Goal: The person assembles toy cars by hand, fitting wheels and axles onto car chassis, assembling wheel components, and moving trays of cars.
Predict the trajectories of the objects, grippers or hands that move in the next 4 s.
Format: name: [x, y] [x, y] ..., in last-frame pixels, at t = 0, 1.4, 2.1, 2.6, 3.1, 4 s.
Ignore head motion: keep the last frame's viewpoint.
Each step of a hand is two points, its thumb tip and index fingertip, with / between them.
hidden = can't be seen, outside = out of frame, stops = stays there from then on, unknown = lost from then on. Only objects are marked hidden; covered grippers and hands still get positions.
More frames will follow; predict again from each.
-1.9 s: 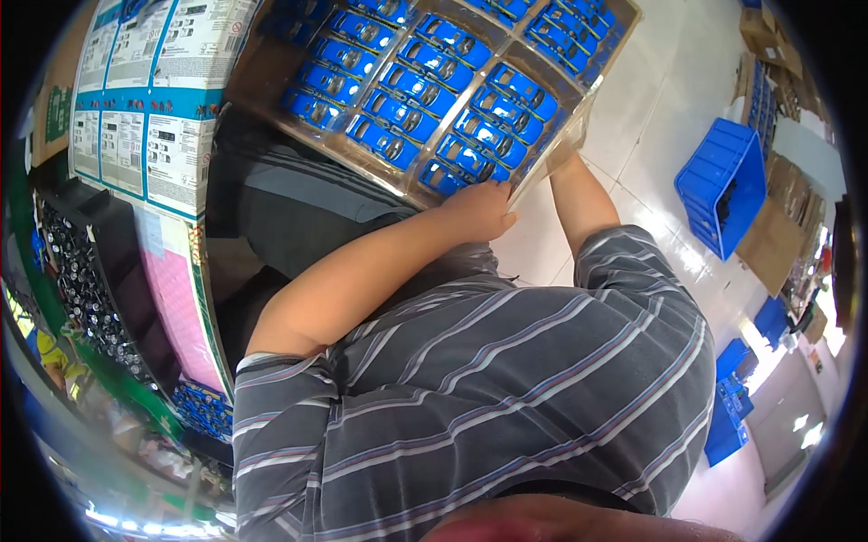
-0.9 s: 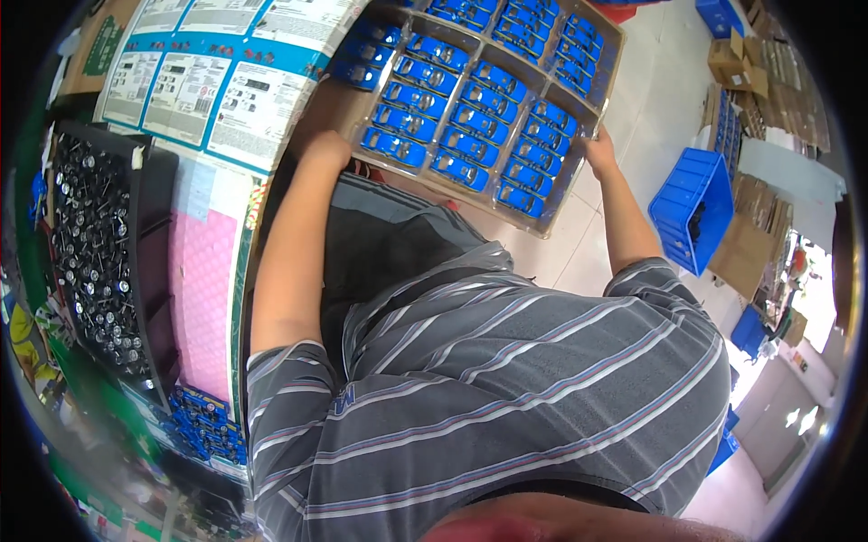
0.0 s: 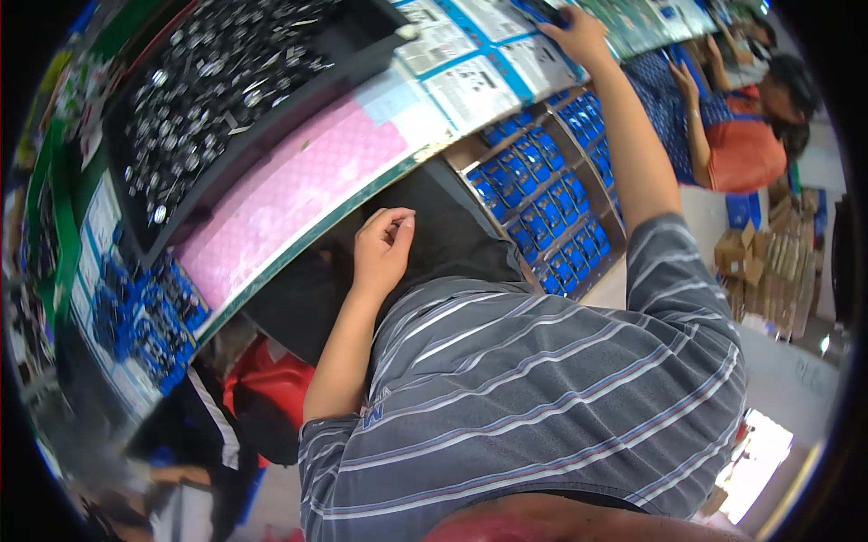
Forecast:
blue toy car: [542, 14] [269, 191] [269, 195] [264, 193] [264, 188] [273, 233]
axle with black wheels: hidden hidden [292, 180] [292, 175] [293, 190] [296, 215]
axle with black wheels: hidden hidden hidden hidden [235, 201] [244, 248]
left hand: [414, 221]/[416, 215] [264, 194]/[275, 178] [262, 193]/[269, 178] [262, 192]/[273, 182] [279, 191]/[292, 190] [280, 229]/[286, 217]
right hand: [549, 26]/[564, 13] [292, 40]/[303, 38] [305, 204]/[282, 159] [318, 32]/[313, 19] [250, 217]/[222, 175] [319, 234]/[289, 192]

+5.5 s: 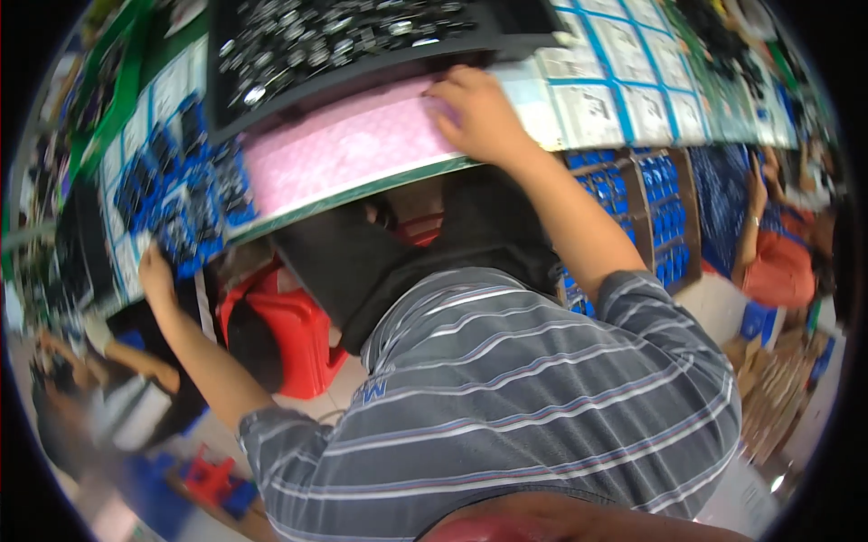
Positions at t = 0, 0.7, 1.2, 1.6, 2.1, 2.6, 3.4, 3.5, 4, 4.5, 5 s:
blue toy car: hidden hidden [686, 93] [655, 91] [390, 106] [401, 112] [406, 114] [415, 112] [417, 110] [417, 110] [255, 242]
axle with black wheels: hidden hidden hidden hidden hidden hidden [438, 109] [446, 108] [448, 109] [354, 183] [290, 246]
axle with black wheels: hidden hidden hidden hidden hidden hidden hidden hidden hidden [382, 115] [218, 238]
left hand: [153, 244]/[152, 246] [384, 109]/[386, 100] [367, 105]/[372, 92] [439, 144]/[441, 128] [380, 101]/[402, 92] [402, 112]/[409, 100] [416, 116]/[418, 106] [415, 114]/[417, 103] [425, 117]/[427, 106] [431, 138]/[429, 136] [228, 251]/[232, 227]
right hand: [440, 113]/[436, 93] [484, 125]/[479, 112] [698, 99]/[705, 76] [658, 119]/[673, 84] [490, 23]/[485, 7] [493, 17]/[518, 14] [529, 15]/[519, 4] [516, 11]/[515, 9] [507, 18]/[505, 13] [388, 135]/[385, 89] [503, 95]/[511, 92]

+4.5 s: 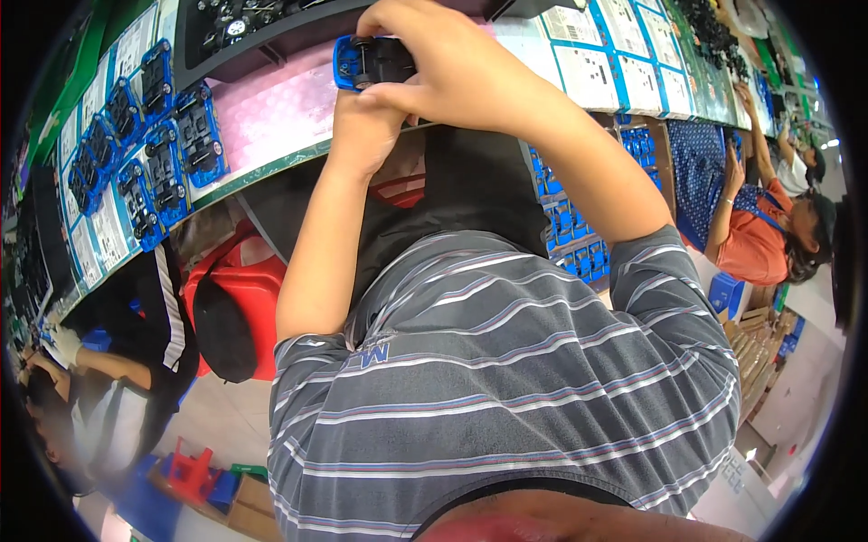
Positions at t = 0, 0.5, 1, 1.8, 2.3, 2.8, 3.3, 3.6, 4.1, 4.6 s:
blue toy car: [393, 64] [212, 228] [115, 240] [123, 224] stops
axle with black wheels: [326, 147] [254, 227] [131, 247] hidden hidden [126, 246] stops
axle with black wheels: [364, 62] [171, 230] [100, 231] hidden hidden [111, 206] stops
left hand: [415, 90]/[413, 88] [183, 244]/[185, 214] [102, 239]/[109, 234] [266, 132]/[260, 119] [358, 89]/[357, 84] [390, 90]/[385, 91] [415, 102]/[404, 106] [423, 116]/[410, 111] [402, 108]/[398, 104] [394, 95]/[389, 97]
right hand: [374, 83]/[375, 28] [489, 48]/[496, 46] [477, 52]/[486, 50] [482, 38]/[485, 43] [594, 49]/[601, 46] [608, 50]/[614, 52] [622, 53]/[627, 55] [625, 55]/[631, 56] [611, 56]/[616, 59] [609, 52]/[613, 54]

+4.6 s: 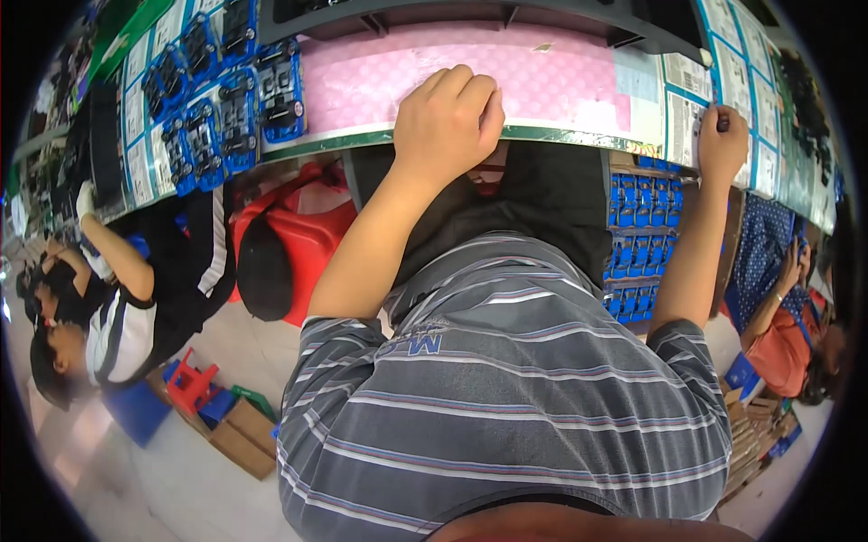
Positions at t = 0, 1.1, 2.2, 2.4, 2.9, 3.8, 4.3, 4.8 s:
blue toy car: hidden [777, 144] hidden hidden [679, 130] [518, 79] [534, 82] [527, 77]
left hand: [496, 94]/[490, 95] [512, 115]/[503, 115] [475, 94]/[474, 90] [474, 91]/[473, 88] [589, 145]/[572, 83] [522, 95]/[508, 44] [542, 95]/[529, 49] [533, 94]/[524, 47]
right hand: [715, 107]/[718, 109] [728, 112]/[733, 116] [718, 105]/[729, 104] [780, 134]/[794, 135] [667, 170]/[698, 121] [655, 35]/[642, 5] [564, 125]/[580, 55] outside

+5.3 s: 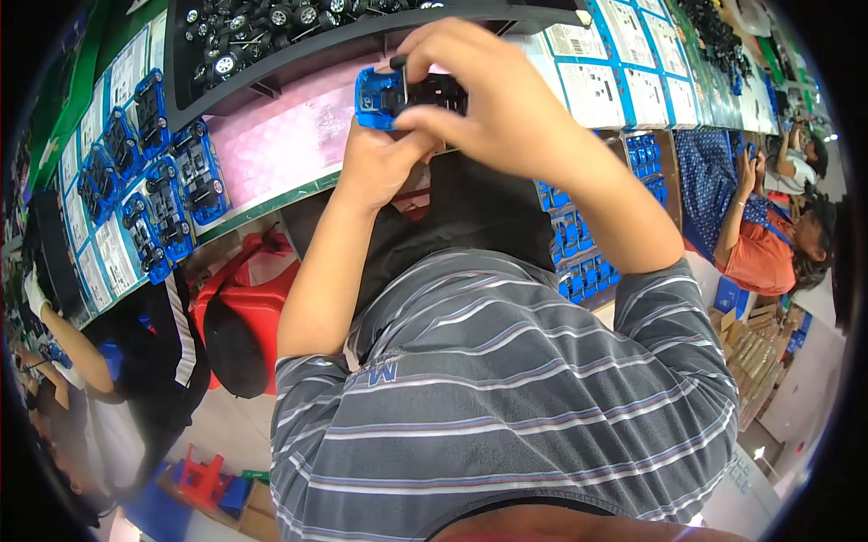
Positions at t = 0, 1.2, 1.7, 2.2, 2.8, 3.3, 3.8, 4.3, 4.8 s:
blue toy car: [418, 99] [125, 283] [119, 255] [145, 258] [239, 203] [334, 200] [312, 202] [336, 188] [243, 220]
axle with black wheels: hidden [144, 290] [132, 268] [164, 286] [259, 245] [354, 244] [336, 243] [363, 225] [271, 246]
axle with black wheels: [401, 88] [100, 280] [101, 245] [110, 244] [203, 176] [307, 162] [275, 172] [301, 161] [199, 205]
left hand: [444, 126]/[432, 97] [103, 299]/[108, 273] [102, 261]/[108, 252] [115, 278]/[122, 256] [199, 215]/[204, 191] [310, 201]/[310, 167] [286, 203]/[295, 173] [323, 190]/[310, 162] [213, 233]/[209, 204]
right hand: [417, 114]/[421, 72] [490, 70]/[490, 61] [488, 70]/[487, 61] [488, 65]/[487, 57] [371, 182]/[359, 132] [321, 193]/[326, 179] [361, 247]/[337, 139] [376, 232]/[344, 162] [413, 108]/[400, 92]

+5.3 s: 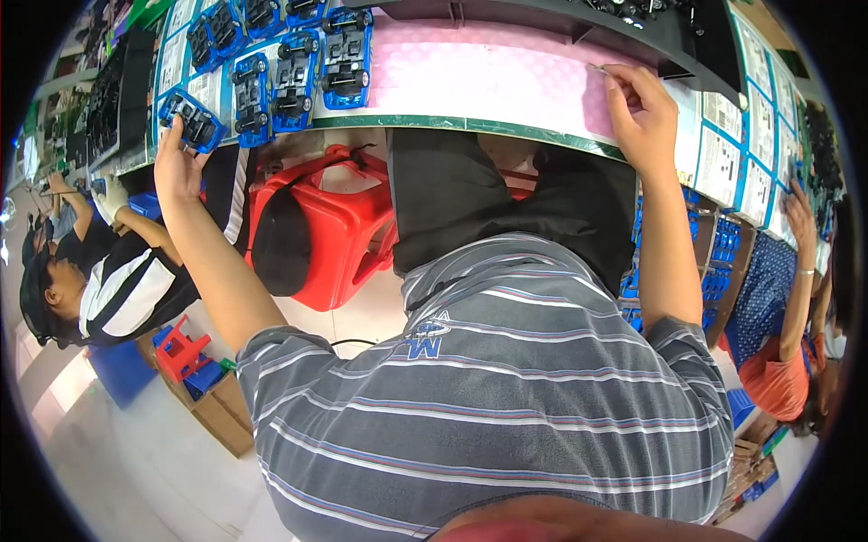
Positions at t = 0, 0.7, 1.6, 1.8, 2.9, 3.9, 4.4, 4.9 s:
blue toy car: [191, 121] [211, 108] [211, 105] [220, 107] stops
blue toy car: hidden [798, 194] [798, 194] [798, 194] hidden hidden [784, 182] [661, 179]
axle with black wheels: [176, 108] [210, 87] [210, 82] [212, 83] hidden hidden hidden hidden
left hand: [178, 116]/[187, 110] [212, 105]/[201, 102] [229, 116]/[202, 103] [233, 137]/[198, 133] [259, 162]/[245, 151] [421, 120]/[420, 109] [580, 195]/[591, 190] [634, 187]/[640, 142]
right hand: [614, 83]/[613, 71] [613, 83]/[611, 73] [615, 83]/[610, 71] [615, 84]/[611, 73] [601, 79]/[601, 69] [790, 191]/[808, 195] [775, 186]/[789, 195] [675, 215]/[702, 160]

